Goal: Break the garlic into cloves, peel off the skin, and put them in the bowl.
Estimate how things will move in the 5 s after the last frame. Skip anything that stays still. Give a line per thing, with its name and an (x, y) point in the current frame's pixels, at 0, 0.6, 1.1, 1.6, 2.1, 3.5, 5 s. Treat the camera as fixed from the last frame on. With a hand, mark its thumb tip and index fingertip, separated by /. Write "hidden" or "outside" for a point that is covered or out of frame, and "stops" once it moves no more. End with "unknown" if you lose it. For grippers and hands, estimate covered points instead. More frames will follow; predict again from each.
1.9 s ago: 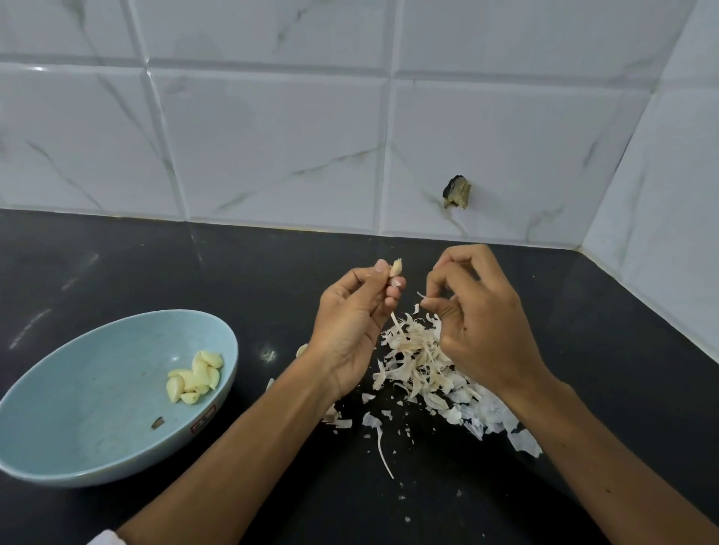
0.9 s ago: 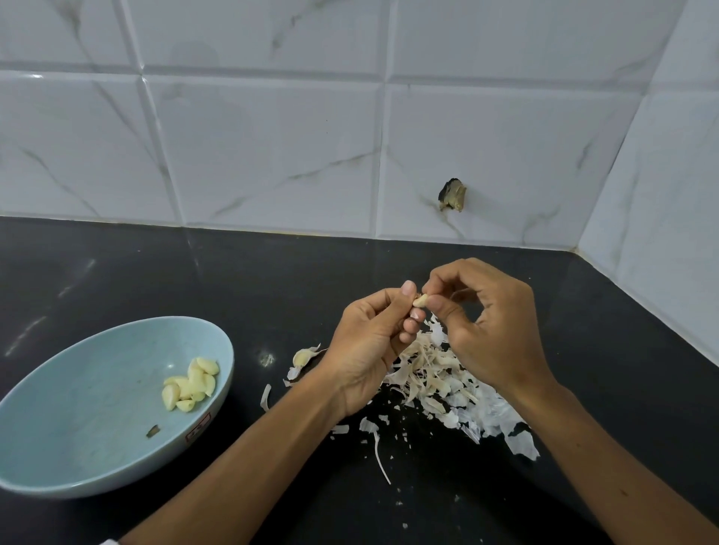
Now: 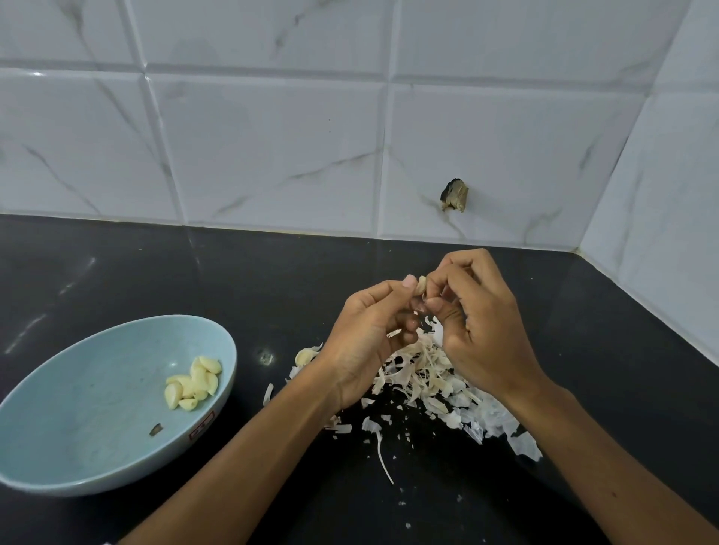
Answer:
small garlic clove: (421, 285) (414, 298) (396, 284) (415, 288) (428, 291) (396, 274) (419, 296)
left hand: (415, 282)/(431, 298) (407, 292)/(420, 296) (389, 285)/(398, 274) (410, 294)/(410, 277) (424, 295)/(425, 280) (388, 275)/(399, 274) (411, 297)/(410, 291)
right hand: (440, 296)/(431, 298) (434, 306)/(428, 306) (424, 298)/(431, 297) (444, 297)/(443, 282) (428, 289)/(437, 292) (417, 297)/(424, 296) (417, 300)/(412, 288)

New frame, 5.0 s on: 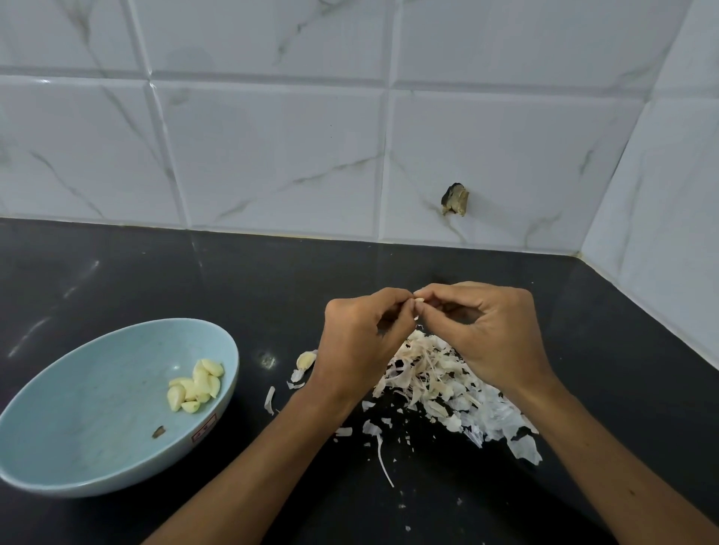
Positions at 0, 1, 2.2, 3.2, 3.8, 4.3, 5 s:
small garlic clove: (419, 300) (420, 296) (435, 285) (415, 292) (416, 295) (419, 295) (417, 305)
left hand: (411, 300)/(410, 294) (408, 298)/(412, 293) (403, 299)/(414, 281) (407, 294)/(410, 282) (415, 303)/(404, 275) (413, 300)/(413, 289) (407, 308)/(408, 303)
right hand: (417, 304)/(412, 292) (417, 305)/(416, 287) (437, 284)/(440, 279) (431, 298)/(427, 283) (419, 305)/(424, 285) (422, 302)/(423, 289) (416, 309)/(418, 299)

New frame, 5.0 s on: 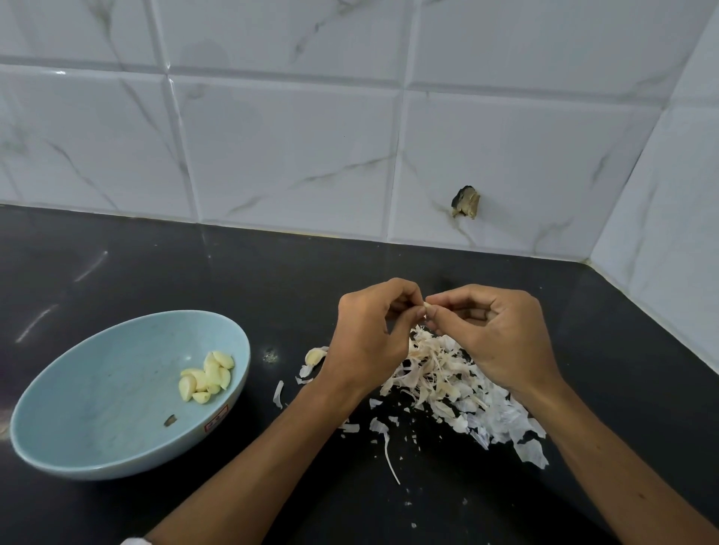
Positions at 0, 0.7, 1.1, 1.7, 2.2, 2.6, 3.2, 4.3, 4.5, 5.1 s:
small garlic clove: (427, 306) (427, 304) (428, 297) (430, 294) (430, 294) (431, 295) (451, 280) (439, 290) (436, 295) (436, 304)
left hand: (417, 308)/(419, 303) (410, 307)/(414, 306) (412, 294)/(417, 298) (427, 300)/(424, 290) (420, 295)/(419, 292) (422, 292)/(422, 290) (432, 318)/(426, 314) (421, 288)/(421, 276) (429, 296)/(428, 288) (426, 303)/(426, 306)
right hand: (426, 310)/(429, 300) (425, 309)/(427, 303) (427, 301)/(431, 296) (432, 299)/(433, 290) (426, 304)/(428, 287) (427, 302)/(432, 286) (449, 285)/(454, 275) (434, 298)/(439, 283) (431, 306)/(436, 287) (430, 312)/(435, 299)

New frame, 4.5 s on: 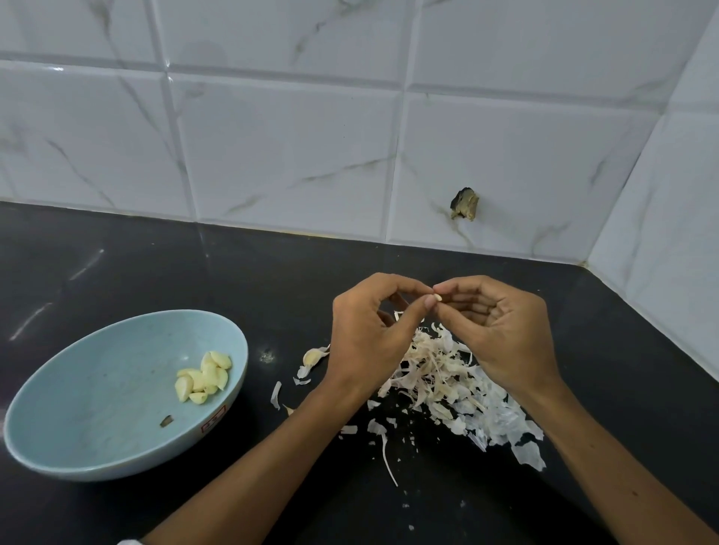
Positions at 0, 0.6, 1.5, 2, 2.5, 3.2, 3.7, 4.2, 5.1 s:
small garlic clove: (436, 297) (435, 306) (231, 332) (159, 408) stops
garlic clove with a wispy tip: (312, 356) (312, 356) (312, 356) (312, 356) (312, 357) (435, 317) (434, 334) (441, 340) (429, 319)
left hand: (429, 298)/(427, 289) (425, 305)/(425, 307) (192, 286)/(198, 299) (189, 312)/(190, 315) (269, 303)/(268, 307) (425, 321)/(421, 315) (431, 344)/(424, 332) (425, 335)/(420, 312) (390, 294)/(401, 300)
right hand: (430, 308)/(435, 288) (430, 314)/(434, 300) (257, 324)/(256, 314) (253, 320)/(240, 320) (304, 355)/(293, 340) (432, 321)/(436, 316) (431, 336)/(434, 331) (451, 337)/(445, 337) (427, 461)/(424, 472)

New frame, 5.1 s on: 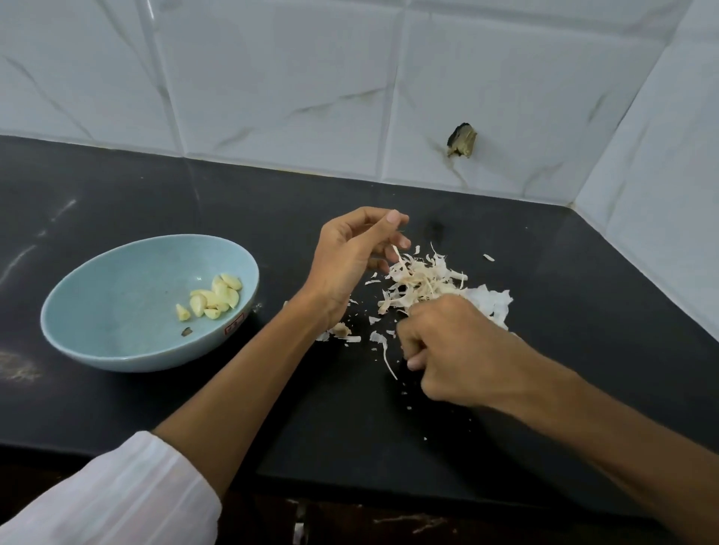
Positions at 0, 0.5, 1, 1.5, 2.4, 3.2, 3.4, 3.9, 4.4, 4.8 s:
garlic clove with a wispy tip: (430, 239) (424, 227) (411, 223) (415, 234) (412, 234) (412, 235) (416, 238) (420, 237) (425, 246) (424, 245)
left hand: (394, 217)/(404, 224) (410, 232)/(425, 220) (414, 228)/(413, 228) (421, 246)/(407, 247) (397, 222)/(410, 221) (404, 234)/(408, 226) (410, 234)/(419, 227) (412, 234)/(422, 230) (419, 241)/(431, 237) (418, 242)/(429, 236)
right hand: (424, 361)/(423, 367) (432, 218)/(418, 226) (430, 212)/(425, 208) (426, 229)/(424, 233) (441, 235)/(430, 242) (432, 228)/(433, 208) (421, 235)/(422, 220) (427, 229)/(429, 221) (431, 233)/(433, 237) (432, 226)/(434, 235)

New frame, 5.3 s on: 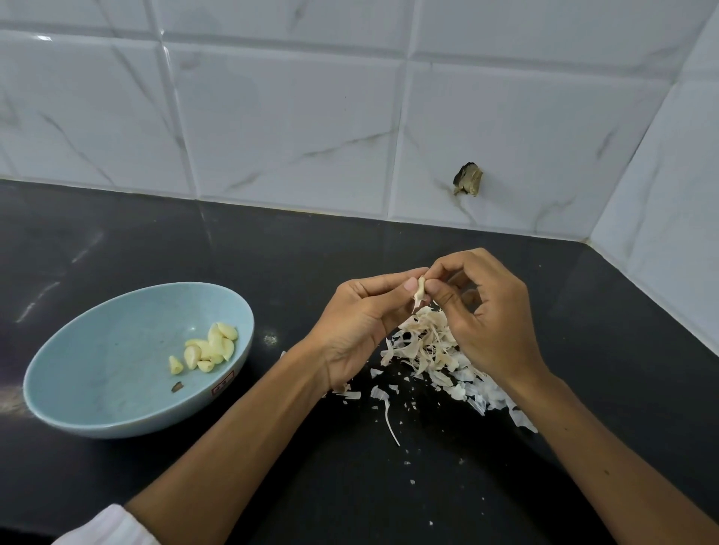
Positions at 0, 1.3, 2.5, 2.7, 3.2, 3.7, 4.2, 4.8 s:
garlic clove with a wispy tip: (420, 289) (418, 285) (440, 293) (440, 297) (438, 304) (430, 301) (427, 290) (429, 297)
left hand: (414, 287)/(428, 275) (414, 281)/(422, 271) (435, 301)/(432, 296) (433, 303)/(429, 300) (437, 309)/(427, 271) (423, 294)/(415, 265) (430, 289)/(413, 265) (436, 312)/(429, 271)
right hand: (424, 278)/(428, 277) (429, 274)/(426, 255) (461, 286)/(446, 284) (458, 290)/(444, 286) (438, 276)/(430, 294) (435, 286)/(425, 290) (432, 269)/(431, 279) (441, 276)/(436, 290)

